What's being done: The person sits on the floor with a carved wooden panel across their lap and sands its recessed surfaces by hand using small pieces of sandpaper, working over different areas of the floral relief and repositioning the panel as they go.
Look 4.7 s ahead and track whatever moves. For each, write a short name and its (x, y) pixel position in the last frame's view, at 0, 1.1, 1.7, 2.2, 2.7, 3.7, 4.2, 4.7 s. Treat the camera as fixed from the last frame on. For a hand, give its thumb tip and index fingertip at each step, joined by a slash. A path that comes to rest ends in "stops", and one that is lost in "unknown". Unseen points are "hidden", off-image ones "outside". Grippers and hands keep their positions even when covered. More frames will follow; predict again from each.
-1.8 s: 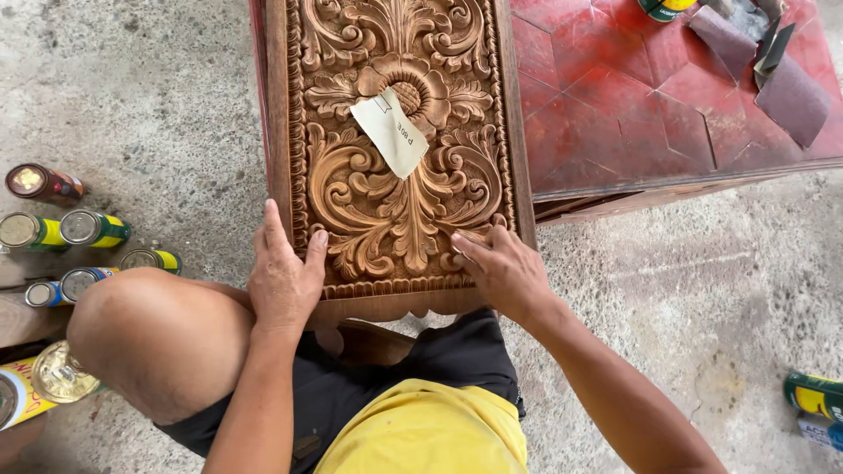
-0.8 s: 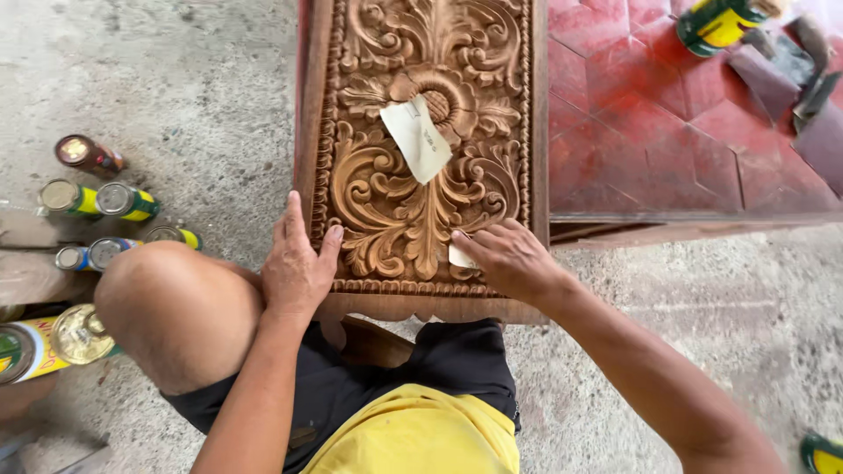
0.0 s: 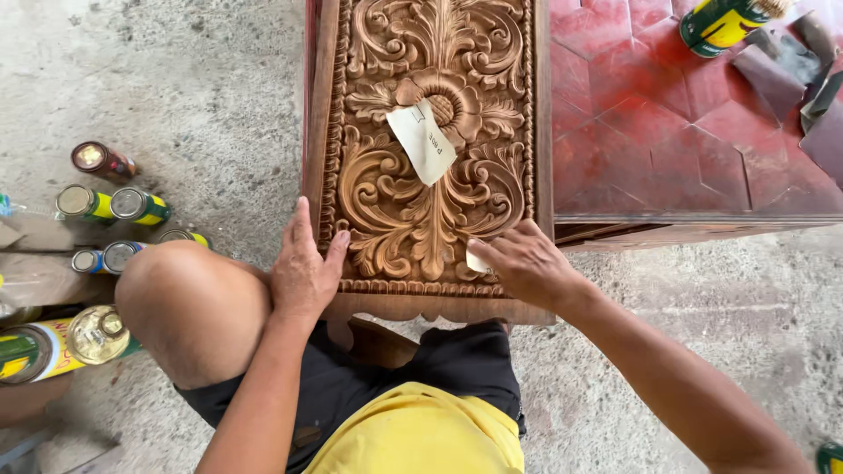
small folded piece of sandpaper: (479, 259) (482, 261) (470, 257) (483, 249) (495, 272) (476, 270) stops
right hand: (494, 254)/(465, 240) (489, 250)/(463, 238) (502, 250)/(471, 237) (499, 251)/(469, 240) (512, 252)/(483, 247) (498, 274)/(484, 249) (491, 288)/(467, 268) (500, 273)/(476, 250)

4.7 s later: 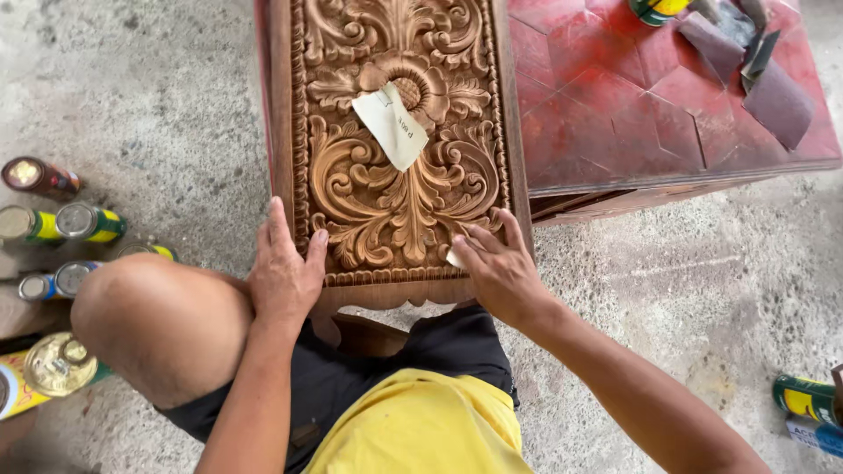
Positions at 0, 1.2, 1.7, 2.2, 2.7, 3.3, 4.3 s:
small folded piece of sandpaper: (457, 255) (457, 260) (450, 263) (443, 265) (421, 323) (437, 273) (440, 277)
left hand: (325, 229)/(270, 190) (326, 236)/(274, 194) (324, 235)/(269, 195) (325, 237)/(275, 197) (425, 316)/(422, 317) (440, 271)/(434, 264) (430, 279)/(432, 272)
right hand: (479, 253)/(453, 232) (481, 247)/(454, 231) (467, 257)/(452, 244) (464, 261)/(457, 245) (432, 336)/(414, 342) (483, 254)/(503, 231) (489, 252)/(507, 232)

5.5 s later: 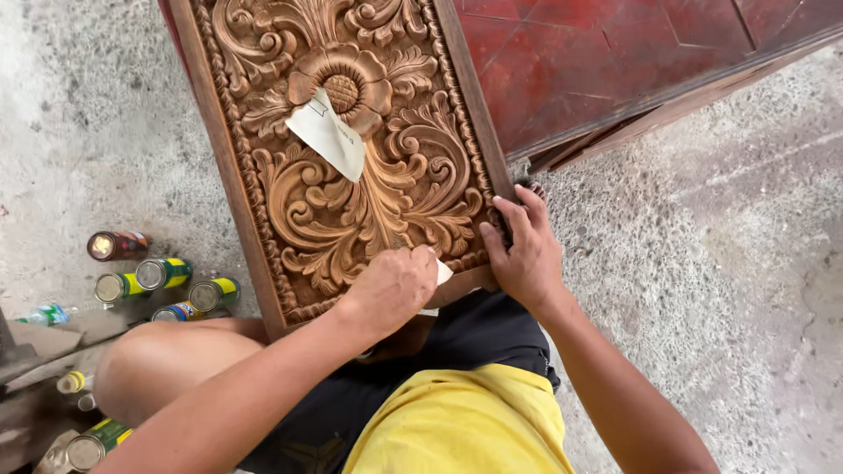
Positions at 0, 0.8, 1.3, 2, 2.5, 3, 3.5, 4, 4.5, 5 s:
small folded piece of sandpaper: (440, 273) (437, 268) (452, 250) (436, 234) (454, 238) (447, 249) (439, 260) (408, 255) (417, 267) (501, 280)
left hand: (423, 273)/(424, 264) (421, 268)/(420, 262) (453, 260)/(446, 245) (440, 241)/(436, 234) (443, 236)/(439, 234) (429, 250)/(420, 250) (426, 252)/(437, 239) (404, 255)/(416, 239) (410, 259)/(405, 253) (274, 246)/(224, 224)
right hand: (484, 226)/(499, 198) (484, 222)/(499, 194) (485, 223)/(502, 194) (481, 217)/(497, 186) (481, 216)/(499, 187) (480, 218)/(497, 188) (483, 217)/(499, 188) (483, 221)/(498, 193) (490, 223)/(502, 198) (488, 285)/(473, 276)

